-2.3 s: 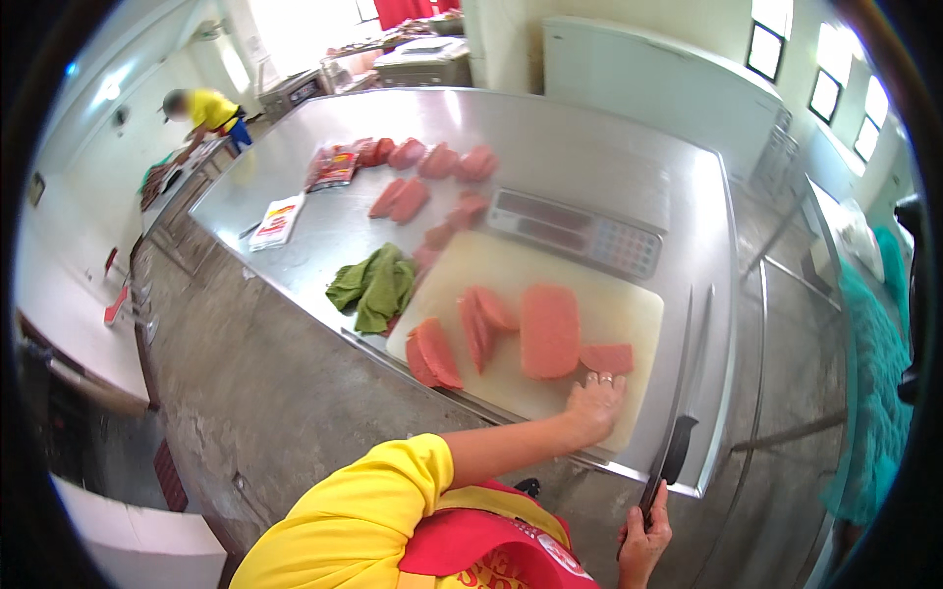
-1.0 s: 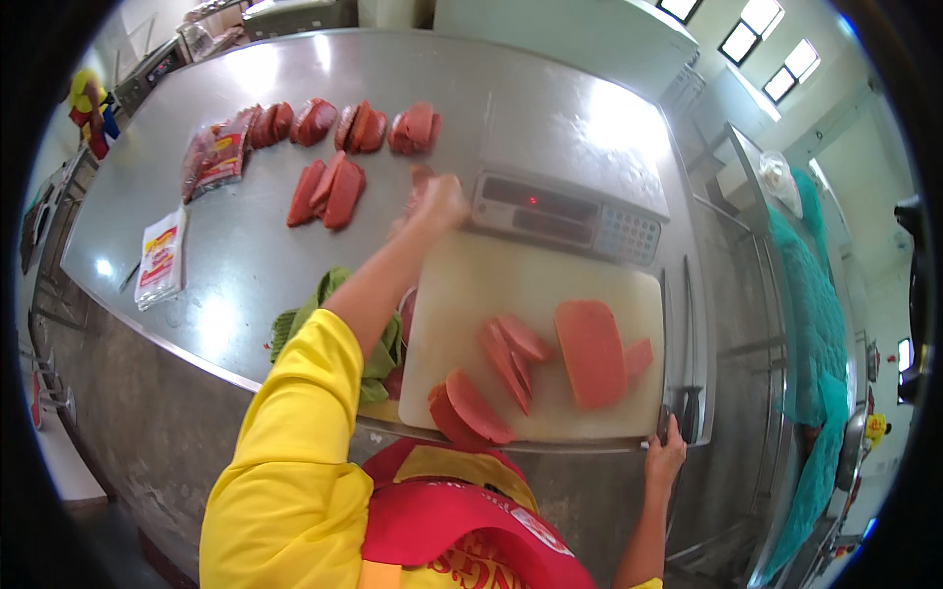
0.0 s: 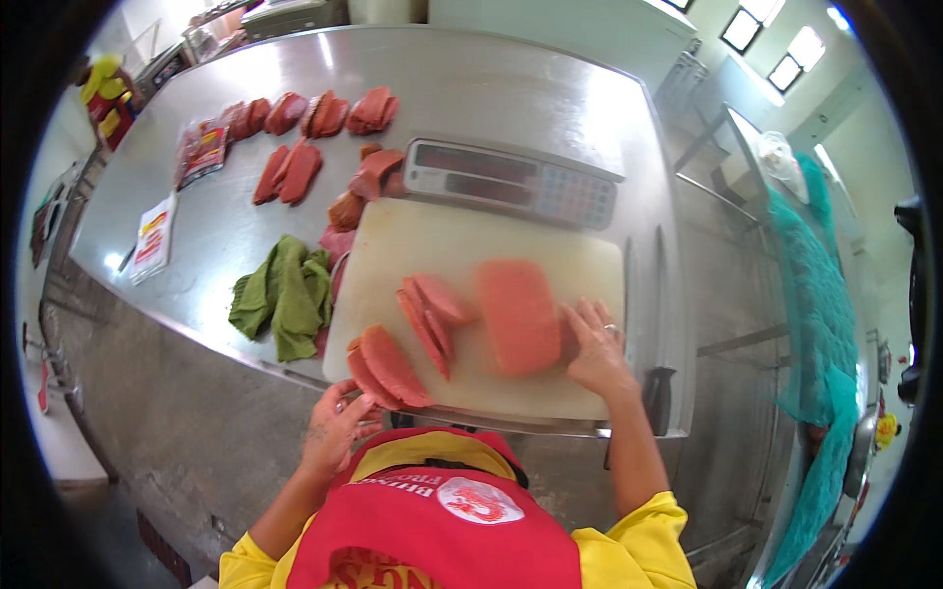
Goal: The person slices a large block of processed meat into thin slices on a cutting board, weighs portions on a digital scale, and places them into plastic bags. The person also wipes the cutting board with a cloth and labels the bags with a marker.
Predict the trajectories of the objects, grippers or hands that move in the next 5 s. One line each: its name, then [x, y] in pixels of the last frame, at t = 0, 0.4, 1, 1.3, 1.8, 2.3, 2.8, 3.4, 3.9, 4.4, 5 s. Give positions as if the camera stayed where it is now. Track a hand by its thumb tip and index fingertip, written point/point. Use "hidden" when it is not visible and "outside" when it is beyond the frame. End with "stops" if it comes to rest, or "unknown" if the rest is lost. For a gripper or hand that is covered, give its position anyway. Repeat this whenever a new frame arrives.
short meat slice: [569, 333] [614, 330] [390, 337] [388, 338] [391, 344] [381, 345] hidden hidden hidden hidden hidden
stack of meat slices: [385, 368] [386, 364] [367, 344] [381, 339] [398, 340] [390, 344] [346, 330] [334, 319] [477, 113] [503, 114] [503, 114]
small fan of meat slices: [432, 317] [432, 317] [432, 317] [435, 320] [436, 328] [412, 334] [367, 319] [355, 309] hidden hidden hidden
left hand: [368, 397]/[362, 385] [401, 375]/[361, 358] [379, 358]/[345, 335] [393, 360]/[363, 335] [388, 368]/[365, 333] [393, 387]/[361, 325] [348, 356]/[322, 311] [327, 331]/[310, 300] [477, 112]/[462, 92] [465, 89]/[440, 86] [251, 312]/[241, 299]
right hand: [577, 349]/[573, 310] [614, 321]/[608, 304] [404, 319]/[412, 297] [444, 310]/[445, 281] [447, 300]/[454, 290] [398, 332]/[431, 317] [360, 316]/[374, 299] [350, 297]/[356, 283] [509, 84]/[502, 94] [540, 118]/[550, 125] [555, 111]/[561, 110]

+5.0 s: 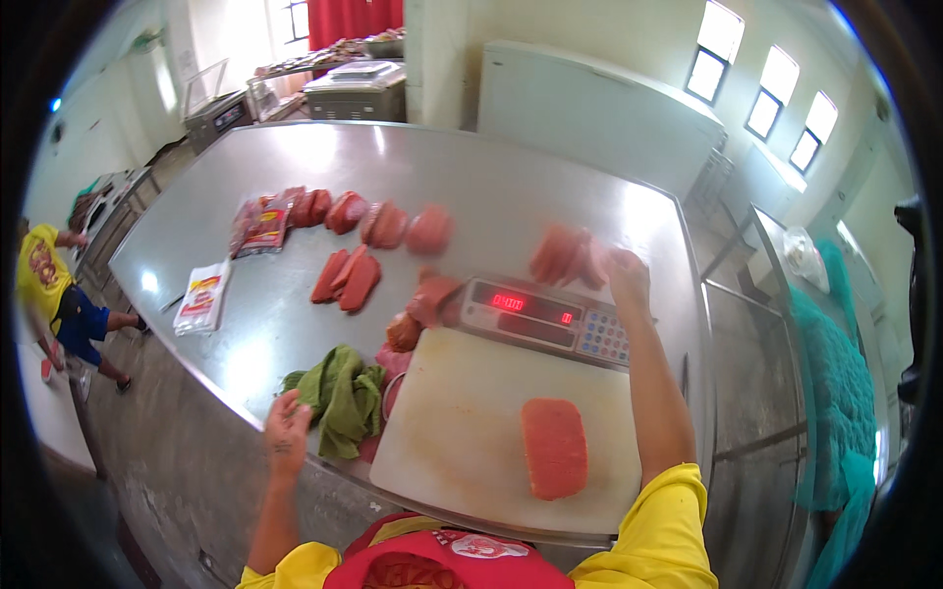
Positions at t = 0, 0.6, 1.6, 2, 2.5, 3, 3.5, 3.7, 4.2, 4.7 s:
small tapered meat slice: [595, 265] [595, 260] [543, 361] [497, 387] stops
wide meat slice: hidden [421, 309] [438, 298] [425, 276] [513, 242] [523, 245] [434, 300] [351, 404] [376, 307] [436, 301]
left hand: [307, 404]/[297, 388] [350, 408]/[341, 404] [438, 300]/[432, 282] [427, 275]/[417, 268] [527, 222]/[511, 221] [536, 247]/[527, 226] [422, 305]/[418, 278] [351, 402]/[344, 374] [375, 317]/[362, 279] [431, 317]/[419, 293]
right hand: [608, 256]/[612, 253] [604, 262]/[611, 251] [555, 357]/[545, 345] [538, 323]/[537, 314] [595, 279]/[594, 275] [595, 272]/[596, 268] [663, 378]/[664, 368] [654, 453]/[655, 445] [622, 471]/[625, 464] [632, 500]/[635, 493]

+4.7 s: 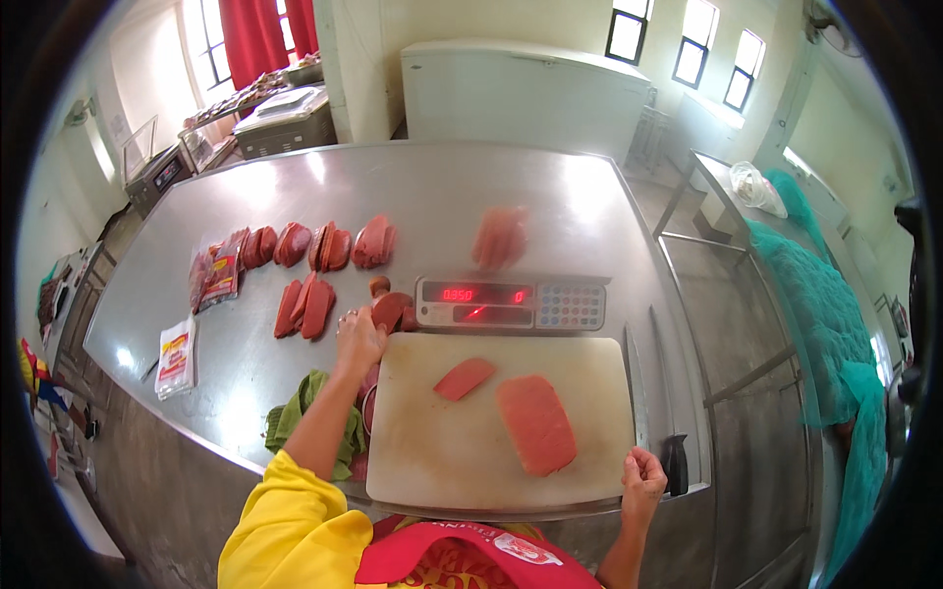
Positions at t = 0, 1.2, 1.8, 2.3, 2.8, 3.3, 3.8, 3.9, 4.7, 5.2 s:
stack of meat slices: [500, 237] [500, 237] [485, 245] [393, 299] [281, 378] [268, 377] stops
green cloth: [314, 423] [314, 423] [314, 423] [314, 423] [314, 423] [314, 423] [330, 422] [331, 423] [354, 429] [290, 421]
left hand: [389, 327]/[373, 307] [449, 246]/[433, 241] [420, 242]/[415, 225] [361, 272]/[369, 268] [269, 348]/[274, 344] [347, 453]/[347, 417] [337, 443]/[339, 436] [334, 442]/[333, 435] [237, 413]/[239, 403] [158, 376]/[157, 373]
right hand: [629, 458]/[632, 451] [610, 426]/[612, 418] [496, 210]/[512, 208] [374, 264]/[387, 249] [269, 344]/[287, 330] [361, 429]/[367, 401] [355, 445]/[368, 416] [359, 446]/[366, 417] [391, 437]/[393, 427] [168, 407]/[174, 403]

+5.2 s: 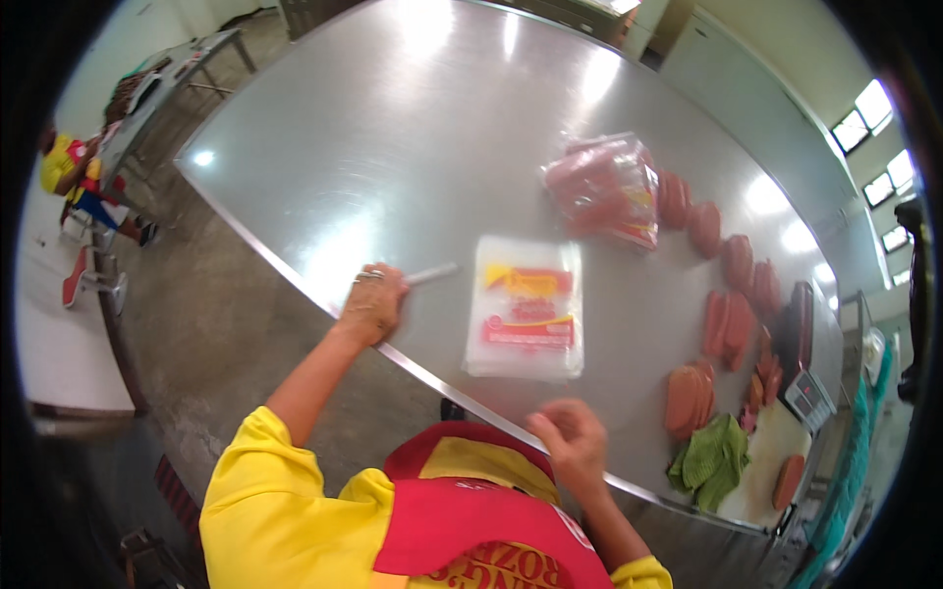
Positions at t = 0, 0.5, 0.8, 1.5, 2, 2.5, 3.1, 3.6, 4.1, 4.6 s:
white marker with black cap: [418, 277] [567, 369] [592, 336] [579, 322] [582, 325] [584, 325] [593, 325] [606, 354] [593, 355] [556, 350]
left hand: [401, 289]/[396, 280] [482, 375]/[483, 357] [487, 344]/[486, 332] [488, 342]/[489, 331] [488, 342]/[491, 329] [486, 343]/[488, 332] [487, 343]/[490, 330] [486, 345]/[486, 332] [486, 342]/[488, 329] [487, 342]/[493, 327]
right hand: [536, 420]/[543, 410] [572, 345]/[551, 352] [559, 325]/[562, 326] [546, 317]/[548, 317] [551, 316]/[551, 317] [553, 317]/[554, 320] [564, 317]/[565, 322] [572, 343]/[573, 350] [566, 344]/[568, 349] [523, 345]/[527, 348]

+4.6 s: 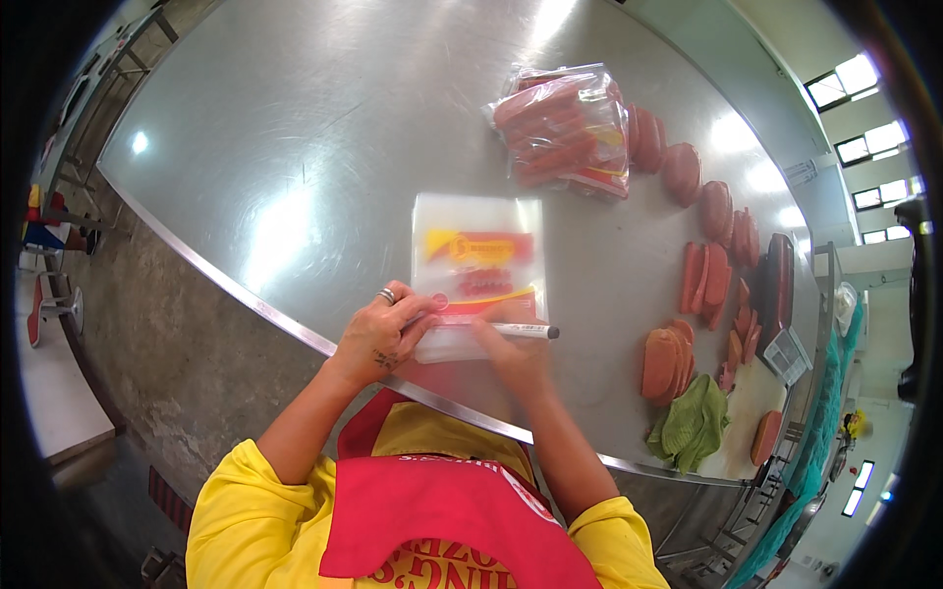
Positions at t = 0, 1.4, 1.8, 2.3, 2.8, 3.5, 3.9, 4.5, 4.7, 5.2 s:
white marker with black cap: [516, 328] [452, 377] [355, 257] [340, 245] [348, 258] stops
printed clear plastic bag: [479, 277] [479, 277] [479, 277] [500, 283] [577, 347] [583, 352] [575, 334] [591, 359] [598, 360] [614, 379]
oblong pink meat slice: hidden hidden hidden hidden hidden hidden [676, 371] [670, 400] [653, 410] [624, 424]
left hand: [433, 321]/[439, 303] [412, 360]/[432, 311] [340, 276]/[331, 268] [320, 249]/[308, 230] [543, 319]/[549, 299] [593, 421]/[586, 371] [598, 377]/[603, 339] [603, 399]/[609, 366] [609, 397]/[613, 364] [622, 426]/[635, 394]
right hand: [475, 322]/[480, 325] [442, 389]/[466, 288] [449, 313]/[480, 268] [514, 347]/[523, 318] [638, 396]/[628, 379] [668, 416]/[680, 398] [660, 397]/[676, 377] [668, 416]/[671, 401] [655, 429]/[655, 409] [628, 433]/[626, 413]

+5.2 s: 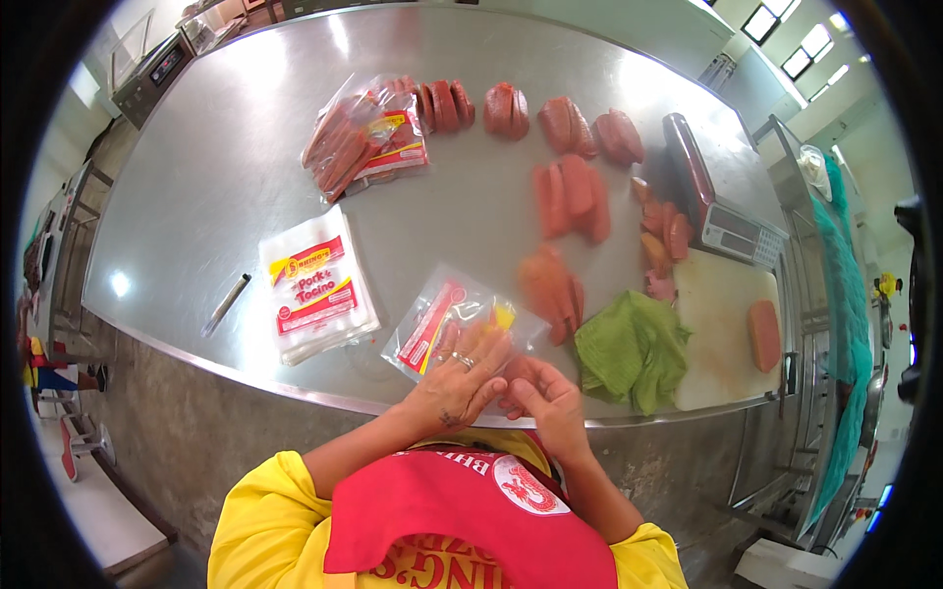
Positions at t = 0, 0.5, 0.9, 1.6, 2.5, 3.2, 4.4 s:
printed clear plastic bag: [461, 330] [458, 365] [438, 337] [451, 331] [459, 332] [443, 327] [442, 327]
oblong pink meat slice: [510, 377] [471, 366] [474, 354] [431, 350] [415, 352] stops
oblong pink meat slice: hidden hidden hidden hidden hidden [551, 299] [454, 339]
left hand: [497, 378]/[504, 340] [487, 337]/[486, 253] [486, 378]/[481, 341] [494, 391]/[509, 365] [487, 401]/[475, 335] [478, 375]/[477, 336] [486, 379]/[490, 340]
right hand: [515, 385]/[513, 365] [491, 374]/[482, 360] [500, 363]/[489, 350] [465, 392]/[452, 358] [529, 350]/[530, 338] [533, 322]/[547, 295] [485, 377]/[468, 350]

